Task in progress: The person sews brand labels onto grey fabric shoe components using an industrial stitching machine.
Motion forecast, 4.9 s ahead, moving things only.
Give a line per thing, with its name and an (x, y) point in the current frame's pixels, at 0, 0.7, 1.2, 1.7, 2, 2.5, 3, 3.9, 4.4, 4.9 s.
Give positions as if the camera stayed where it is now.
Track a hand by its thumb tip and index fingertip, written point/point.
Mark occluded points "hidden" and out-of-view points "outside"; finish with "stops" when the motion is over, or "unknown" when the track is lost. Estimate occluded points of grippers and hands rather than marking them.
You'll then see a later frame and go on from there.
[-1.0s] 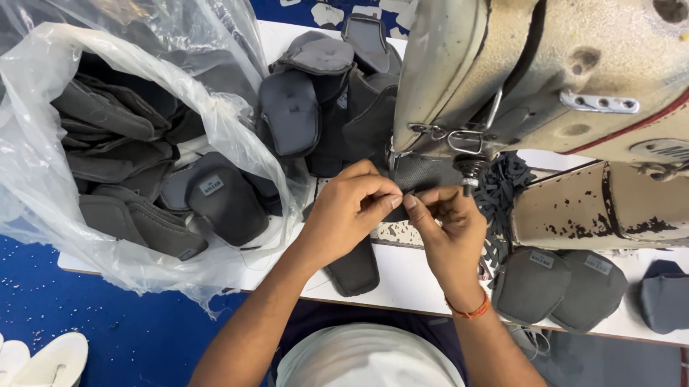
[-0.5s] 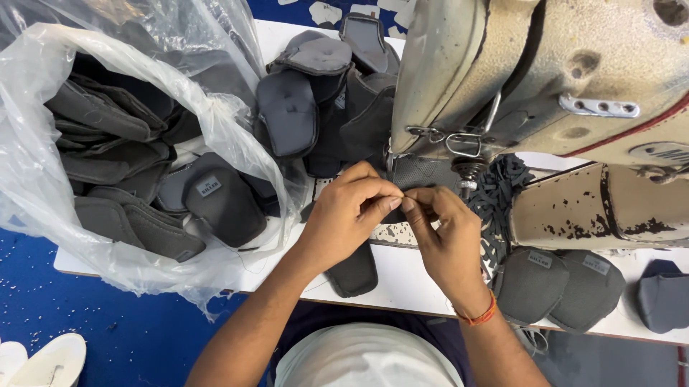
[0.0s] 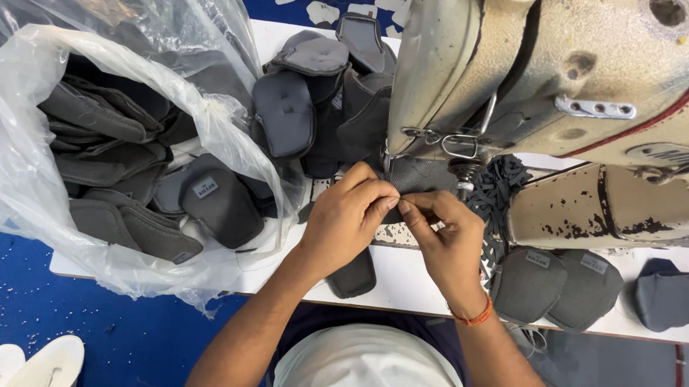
grey shoe tongue with label and loop: (411, 181) (397, 191) (397, 191) (384, 183) (383, 176) (384, 177) (388, 175) (400, 168) (402, 172) (371, 189)
left hand: (395, 200)/(392, 196) (376, 200)/(359, 183) (381, 197)/(373, 186) (376, 177)/(359, 155) (376, 170)/(361, 151) (379, 170)/(365, 147) (378, 166)/(365, 146) (380, 162)/(369, 143) (390, 179)/(386, 182) (347, 184)/(349, 175)
right hand: (402, 206)/(404, 201) (408, 199)/(411, 202) (410, 194)/(420, 192) (396, 177)/(400, 166) (402, 183)/(418, 167) (392, 209)/(396, 175) (419, 207)/(426, 182) unknown

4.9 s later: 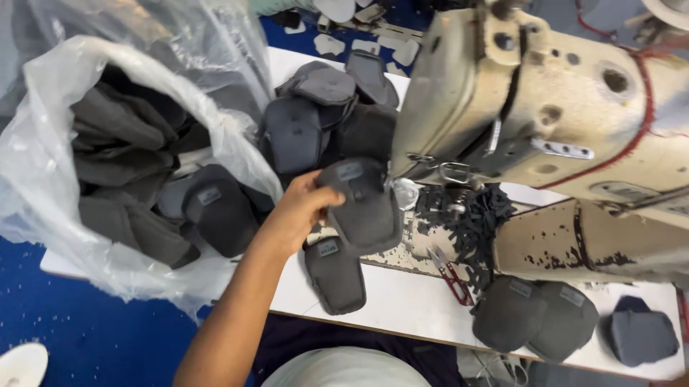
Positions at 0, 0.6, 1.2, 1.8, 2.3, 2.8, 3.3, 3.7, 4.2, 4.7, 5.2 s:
grey shoe tongue with label and loop: (363, 204) (351, 195) (353, 193) (347, 187) (343, 177) (335, 186) (335, 186) (331, 181) (345, 204) (343, 191) (340, 184)
grey padded shoe tongue: (366, 131) (366, 131) (366, 131) (366, 131) (355, 131) (350, 130) (347, 131) (342, 123) (314, 163) (310, 159) (308, 160)
blue-grey dimpled shoe tongue: hidden hidden hidden hidden hidden (361, 108) (358, 109) (348, 101) (323, 116) stops
left hand: (340, 199)/(343, 191) (361, 193)/(354, 166) (372, 215)/(364, 192) (360, 218)/(357, 200) (356, 204)/(361, 185) (361, 199)/(360, 205) (342, 193)/(346, 203) (320, 193)/(318, 203) (366, 239)/(371, 249) (360, 223)/(361, 232) (357, 210)/(358, 210)
right hand: outside (383, 229)/(375, 232) (636, 272)/(666, 278) (370, 223)/(361, 224) (374, 211)/(369, 217) (377, 211)/(373, 216) (377, 210)/(376, 216) (380, 204)/(377, 215) (385, 212)/(380, 216) (408, 224)/(405, 219) (576, 285)/(628, 277)

